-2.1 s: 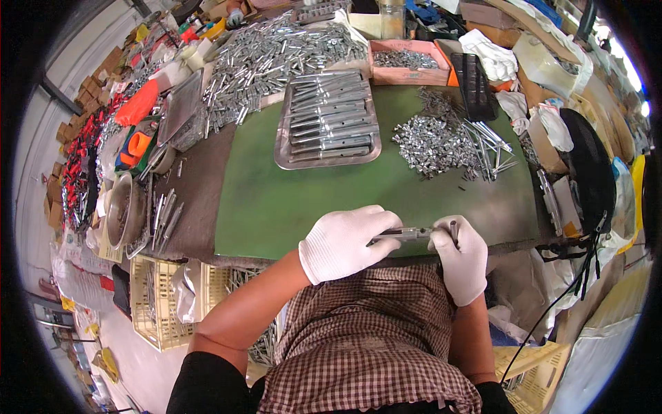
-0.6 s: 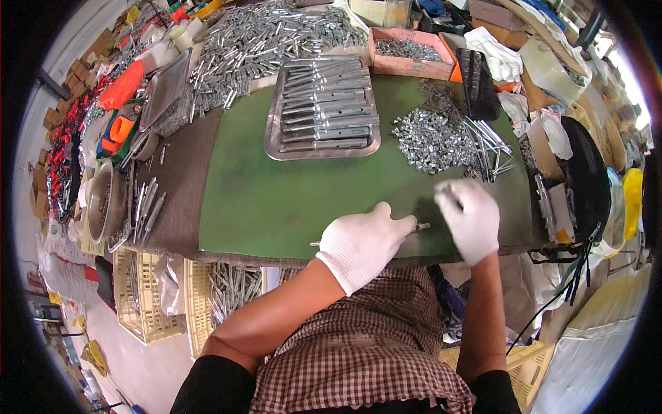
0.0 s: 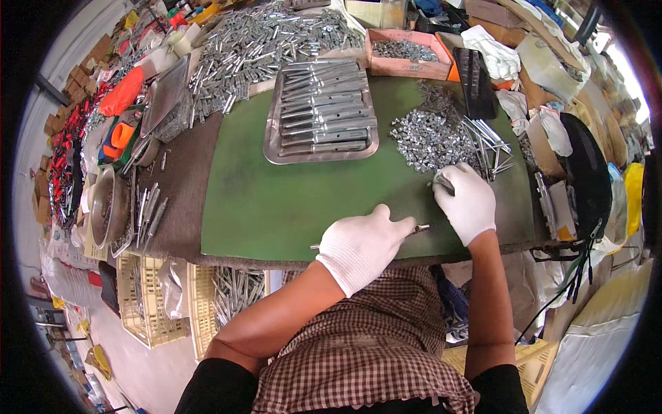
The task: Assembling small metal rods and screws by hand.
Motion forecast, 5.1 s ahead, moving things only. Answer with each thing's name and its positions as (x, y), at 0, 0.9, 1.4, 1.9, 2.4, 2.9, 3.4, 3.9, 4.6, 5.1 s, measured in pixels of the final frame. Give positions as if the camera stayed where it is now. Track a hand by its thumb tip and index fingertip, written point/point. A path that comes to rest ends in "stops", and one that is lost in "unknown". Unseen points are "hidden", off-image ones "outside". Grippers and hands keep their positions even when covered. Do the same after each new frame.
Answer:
silver metal rod assembly: (372, 237) (371, 236) (373, 234) (367, 237) (317, 227) (270, 340) hidden hidden hidden hidden
small metal driver tool: (444, 183) (434, 229) (471, 211) (462, 216) (456, 201) hidden hidden hidden hidden hidden
left hand: (396, 237)/(402, 225) (396, 239)/(407, 223) (392, 237)/(410, 220) (391, 239)/(405, 222) (350, 231)/(350, 213) (272, 337)/(269, 335) (234, 333)/(232, 331) (232, 301)/(230, 300) (226, 326)/(223, 317) (245, 340)/(245, 339)
right hand: (439, 187)/(443, 181) (425, 233)/(431, 226) (474, 187)/(460, 214) (482, 194)/(456, 224) (476, 187)/(450, 190) (445, 182)/(430, 171) (451, 184)/(439, 178) (443, 186)/(439, 175) (468, 182)/(463, 169) (469, 177)/(467, 165)

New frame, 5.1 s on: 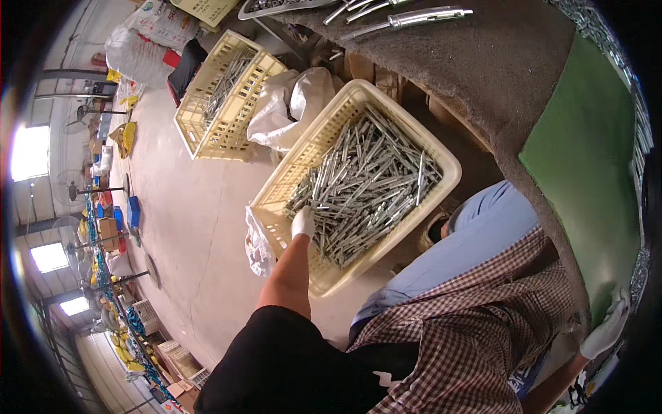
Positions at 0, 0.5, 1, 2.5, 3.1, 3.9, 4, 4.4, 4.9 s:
silver metal rod assembly: hidden hidden hidden (638, 168) (629, 251) (605, 287) (603, 286) (593, 283) (593, 280)
small metal driver tool: hidden hidden hidden (591, 330) (606, 319) (610, 321) (622, 319) hidden (605, 314)
left hand: (313, 212)/(313, 209) (334, 248)/(328, 244) (337, 242)/(334, 237) (634, 204)/(639, 196) (622, 279)/(633, 267) (605, 302)/(612, 307) (599, 300)/(606, 303) (593, 297)/(599, 295) (596, 298)/(601, 291)
right hand: (621, 303)/(624, 290) (622, 294)/(624, 279) (618, 292)/(618, 283) (589, 329)/(595, 317) (608, 318)/(611, 297) (613, 315)/(607, 310) (623, 312)/(623, 306) unknown

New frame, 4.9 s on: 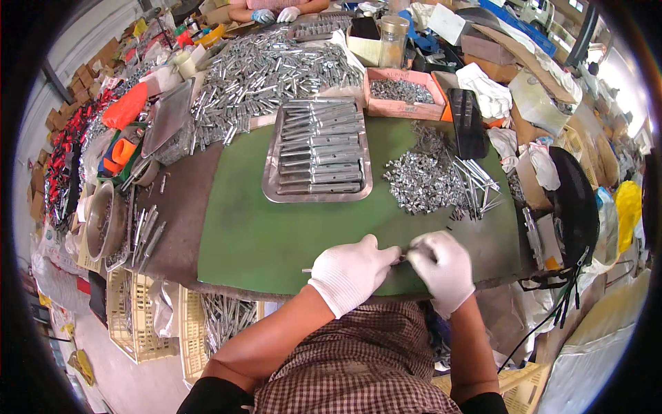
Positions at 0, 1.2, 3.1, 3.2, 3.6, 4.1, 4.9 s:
silver metal rod assembly: hidden hidden hidden hidden hidden (327, 143) (368, 255)
left hand: (384, 266)/(388, 255) (387, 272)/(393, 257) (203, 366)/(207, 364) (191, 367)/(191, 363) (315, 167)/(316, 153) (345, 156)/(343, 152) (384, 264)/(396, 251)
right hand: (414, 251)/(419, 247) (409, 263)/(416, 260) (432, 237)/(424, 222) (423, 241)/(412, 225) (426, 252)/(422, 244) (420, 259)/(417, 251) (425, 249)/(413, 257)

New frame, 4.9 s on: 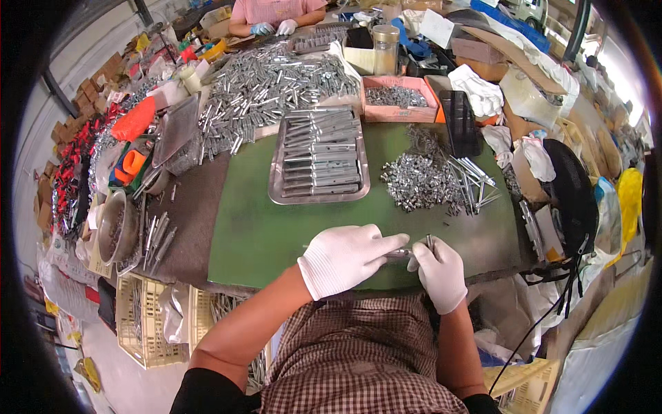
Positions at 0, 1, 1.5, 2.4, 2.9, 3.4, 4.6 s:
silver metal rod assembly: (367, 252) (362, 266) (360, 266) (372, 265) (364, 263) (371, 263) (319, 267)
small metal driver tool: (430, 244) (435, 196) (413, 262) (452, 213) (420, 253) (418, 253) (435, 228)
left hand: (382, 259)/(393, 246) (383, 267)/(389, 256) (382, 268)/(389, 256) (394, 269)/(396, 261) (390, 264)/(391, 255) (390, 268)/(397, 258) (350, 265)/(343, 256)
right hand: (421, 244)/(411, 253) (427, 200)/(435, 194) (402, 263)/(407, 257) (446, 218)/(454, 213) (413, 256)/(416, 250) (410, 261)/(427, 257) (445, 213)/(432, 215)

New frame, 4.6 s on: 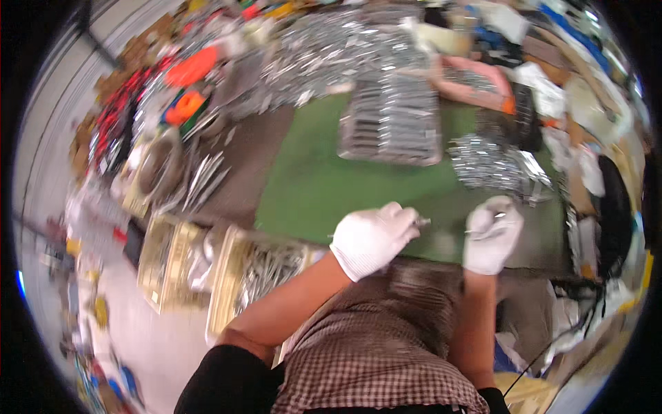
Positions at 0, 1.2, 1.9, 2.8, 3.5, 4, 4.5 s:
silver metal rod assembly: hidden hidden (397, 100) (420, 224) (419, 237) stops
small metal driver tool: (498, 216) hidden (477, 230) (487, 237) (514, 222) (504, 185) (482, 241)
left hand: (412, 233)/(407, 223) (227, 302)/(219, 298) (411, 120)/(406, 107) (434, 241)/(447, 217) (438, 243)/(449, 234) (440, 247)/(448, 238) (444, 247)/(451, 236)
right hand: (509, 204)/(498, 202) (478, 214)/(469, 205) (471, 225)/(462, 222) (473, 237)/(466, 236) (502, 222)/(500, 216) (500, 187)/(504, 182) (471, 242)/(474, 234)

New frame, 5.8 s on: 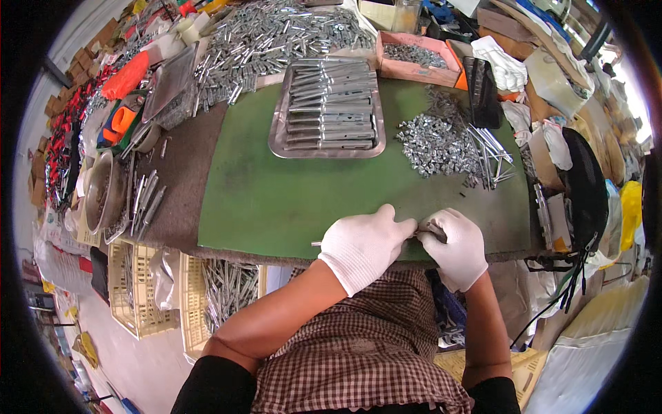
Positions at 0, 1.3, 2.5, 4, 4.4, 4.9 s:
silver metal rod assembly: (368, 238) (211, 231) hidden hidden hidden hidden
silver metal rod assembly: hidden hidden (329, 73) (368, 237) stops
small metal driver tool: (434, 232) (465, 197) (436, 215) (481, 155) (420, 231) (457, 195)
left hand: (396, 242)/(406, 225) (231, 232)/(223, 219) (349, 89)/(343, 77) (389, 241)/(398, 229) (390, 238)/(399, 222) (388, 245)/(394, 233)
right hand: (423, 234)/(428, 228) (469, 182)/(452, 180) (425, 213)/(415, 209) (477, 156)/(483, 151) (420, 235)/(421, 227) (440, 196)/(445, 187)

